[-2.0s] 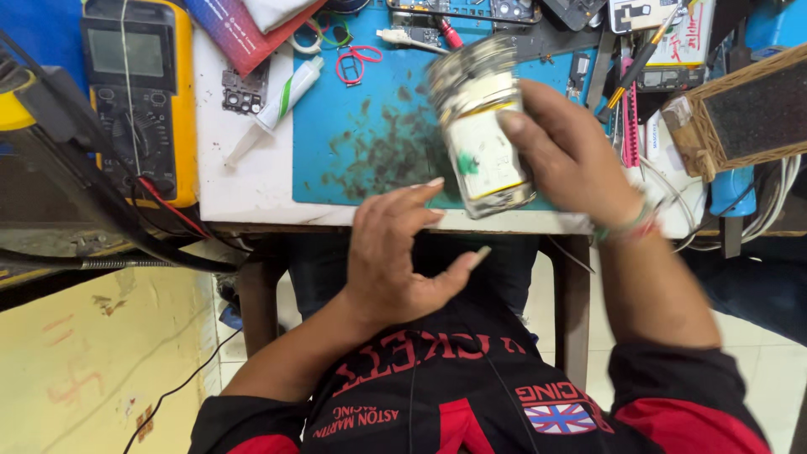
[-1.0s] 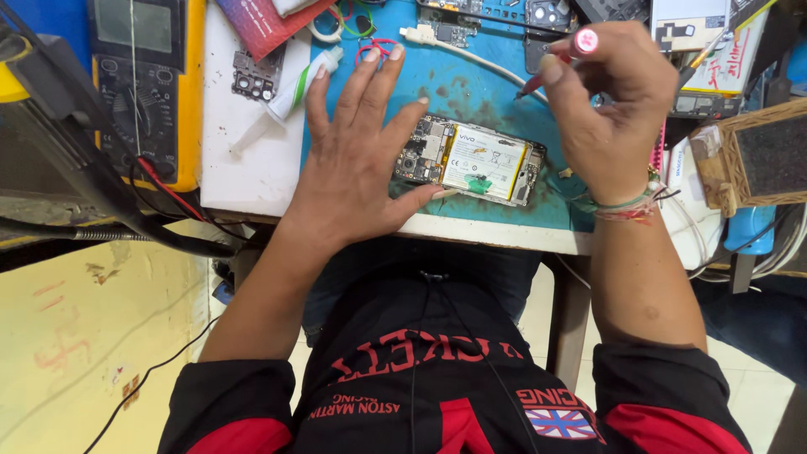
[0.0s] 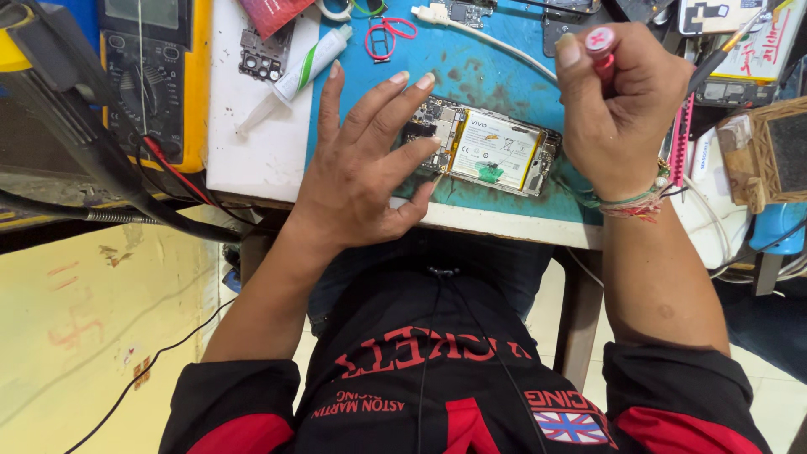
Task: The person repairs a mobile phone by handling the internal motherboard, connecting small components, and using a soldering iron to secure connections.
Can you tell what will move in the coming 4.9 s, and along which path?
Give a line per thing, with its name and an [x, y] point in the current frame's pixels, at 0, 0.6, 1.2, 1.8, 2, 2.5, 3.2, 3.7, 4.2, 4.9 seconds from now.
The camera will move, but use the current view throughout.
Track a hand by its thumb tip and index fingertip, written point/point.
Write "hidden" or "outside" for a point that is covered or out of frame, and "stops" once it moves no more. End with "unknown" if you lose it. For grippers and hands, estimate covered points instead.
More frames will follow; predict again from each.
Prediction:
red precision screwdriver: [603, 61] [542, 121] [476, 230] [480, 236] [482, 235] [526, 259] [631, 86] [627, 66] [582, 174] [564, 202]
left hand: [431, 184]/[428, 150] [431, 180]/[423, 157] [430, 178]/[424, 154] [431, 179]/[427, 153] [431, 180]/[427, 154] [431, 182]/[435, 123] [410, 156]/[413, 101] [409, 154]/[413, 101] [475, 192]/[490, 154] [515, 200]/[523, 173]
right hand: [574, 40]/[572, 64] [533, 119]/[528, 103] [457, 216]/[462, 179] [467, 210]/[466, 181] [466, 212]/[467, 180] [513, 214]/[516, 196] [630, 80]/[628, 53] [620, 63]/[623, 49] [565, 174]/[575, 149] [542, 185]/[565, 165]

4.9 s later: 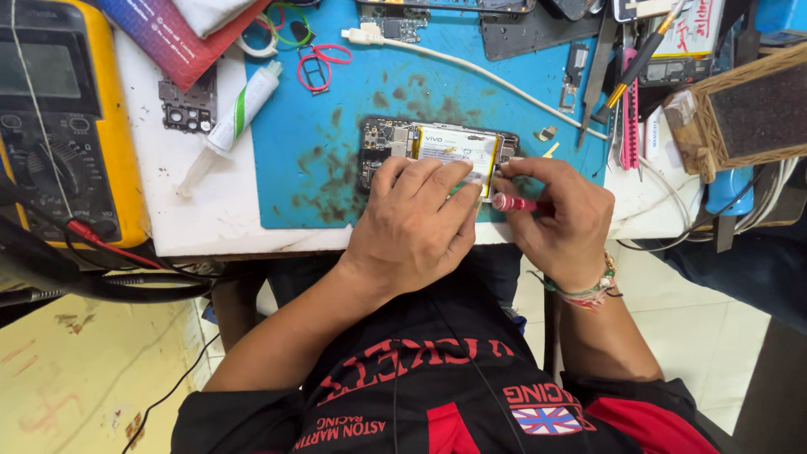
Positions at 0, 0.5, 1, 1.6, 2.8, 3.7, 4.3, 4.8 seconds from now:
red precision screwdriver: [523, 204] [540, 202] [521, 207] [548, 156] [536, 150] stops
curved metal tweezers: [614, 132] [614, 132] [614, 132] hidden [629, 229] [542, 238] [581, 158] [577, 164]
left hand: [473, 211]/[475, 183] [470, 211]/[473, 183] [467, 216]/[473, 183] [469, 221]/[474, 154] [472, 222]/[464, 191] [470, 220]/[465, 187] [480, 215]/[483, 180] [498, 208]/[504, 190]
right hand: [500, 188]/[518, 165] [517, 177]/[545, 158] [499, 183]/[522, 162] [551, 167]/[563, 150] [579, 212]/[593, 199] [503, 219]/[518, 205] [548, 170]/[547, 160] [550, 174]/[546, 165]

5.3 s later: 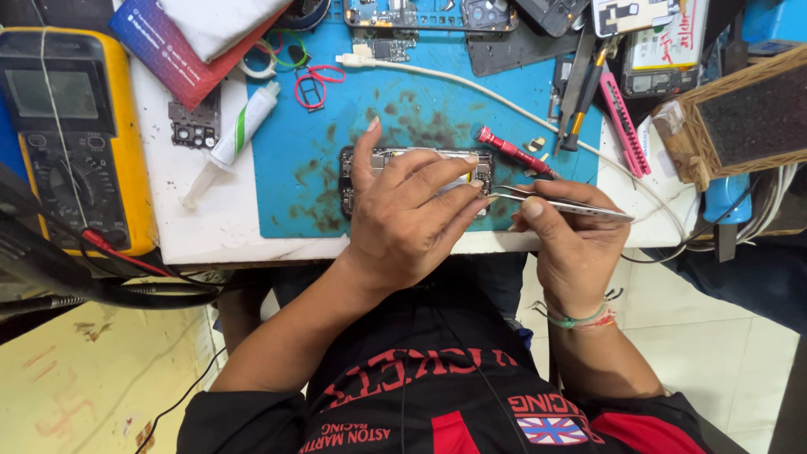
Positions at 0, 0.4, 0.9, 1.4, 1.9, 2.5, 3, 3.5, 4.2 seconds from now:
curved metal tweezers: [561, 204] [560, 205] [568, 210] [548, 214] [544, 220] [548, 220] [544, 219] [546, 220] [525, 248]
left hand: [482, 202]/[475, 188] [483, 203]/[476, 189] [478, 225]/[461, 199] [478, 224]/[468, 199] [476, 223]/[468, 193] stops
right hand: [534, 203]/[545, 186] [531, 199]/[539, 186] [530, 197]/[543, 190] [511, 196]/[525, 190] [509, 198]/[522, 194] [512, 198]/[527, 194] [509, 198]/[523, 194] [512, 201]/[525, 196] [498, 222]/[512, 212]

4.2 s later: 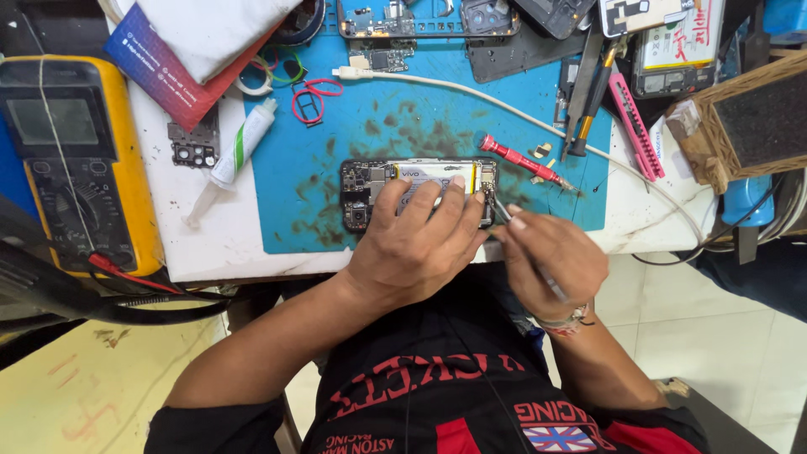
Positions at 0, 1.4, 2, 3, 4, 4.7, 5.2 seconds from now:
curved metal tweezers: [532, 253] [510, 252] [488, 240] [484, 235] [514, 162] [517, 159] [515, 152]
left hand: [482, 232]/[473, 194] [474, 243]/[475, 193] [469, 249]/[473, 193] [470, 246]/[472, 195] [470, 236]/[472, 192] stops
right hand: [504, 226]/[517, 217] [523, 233]/[510, 205] [504, 236]/[488, 193] [502, 232]/[488, 193] [483, 178]/[515, 169] stops

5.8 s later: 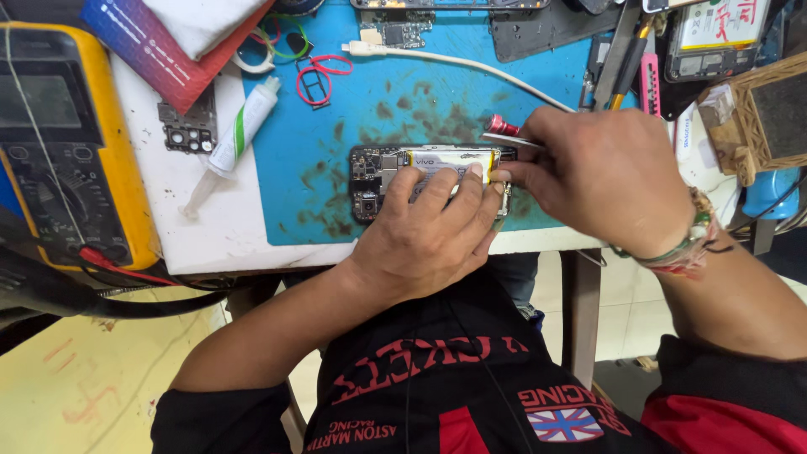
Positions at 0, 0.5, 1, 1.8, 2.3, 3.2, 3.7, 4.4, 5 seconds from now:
red precision screwdriver: [511, 129] [511, 129] [511, 129] [511, 129] [555, 124] [561, 104] stops
curved metal tweezers: [517, 143] [546, 198] [533, 224] [572, 202] [602, 167] [626, 215] [511, 190] [462, 159] [444, 170]
left hand: [488, 229]/[492, 182] [488, 230]/[489, 186] [489, 232]/[492, 182] [488, 234]/[500, 169] [496, 233]/[500, 166] [451, 307]/[405, 296] [396, 228]/[355, 175] [405, 216]/[354, 157] [408, 217]/[356, 158]
right hand: [499, 174]/[536, 154] [540, 180]/[535, 157] [541, 210]/[522, 164] [567, 179]/[559, 159] [582, 140]/[588, 127] [672, 203]/[622, 217] [465, 189]/[469, 166] [422, 157]/[422, 137] [404, 166]/[405, 149]

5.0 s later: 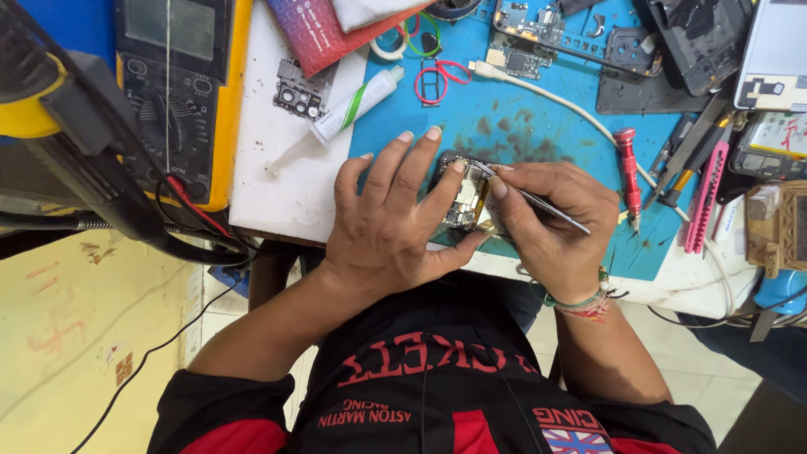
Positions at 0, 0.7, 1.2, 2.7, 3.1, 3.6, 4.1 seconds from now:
curved metal tweezers: [532, 198] [609, 206] [628, 207] [625, 117] stops
blue-handled soldering iron: [782, 291] [782, 291] [782, 291] [783, 282] [794, 288] [784, 348] hidden
left hand: [479, 230]/[454, 164] [481, 232]/[455, 166] [521, 244]/[501, 186] [511, 247]/[516, 194] stops
right hand: [497, 184]/[504, 169] [569, 194]/[575, 174] [598, 184]/[607, 167] [751, 258]/[778, 245] [759, 311]/[759, 299] [761, 348]/[755, 347] outside

